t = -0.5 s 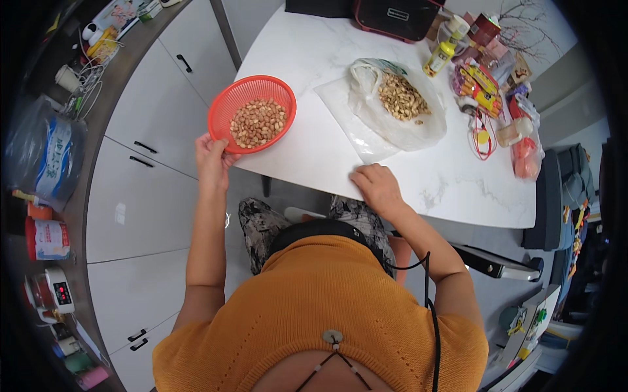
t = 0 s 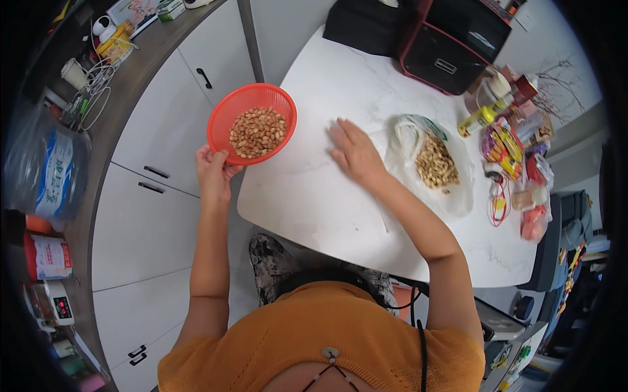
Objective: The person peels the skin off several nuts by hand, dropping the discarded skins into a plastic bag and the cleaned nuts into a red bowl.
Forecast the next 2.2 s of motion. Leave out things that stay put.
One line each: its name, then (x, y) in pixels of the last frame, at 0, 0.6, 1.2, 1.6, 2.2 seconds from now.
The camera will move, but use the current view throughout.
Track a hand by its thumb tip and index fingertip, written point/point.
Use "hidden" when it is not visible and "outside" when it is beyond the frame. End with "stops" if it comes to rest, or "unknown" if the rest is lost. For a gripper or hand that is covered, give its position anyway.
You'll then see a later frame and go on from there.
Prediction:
red plastic bowl of peeled nuts: (252, 123) (255, 104) (258, 116) (281, 95) (319, 99)
left hand: (224, 149)/(216, 143) (229, 126)/(223, 123) (228, 131)/(221, 127) (251, 106)/(244, 101) (293, 104)/(289, 97)
right hand: (335, 152)/(336, 131) (304, 183)/(300, 154) (288, 186)/(299, 157) unknown

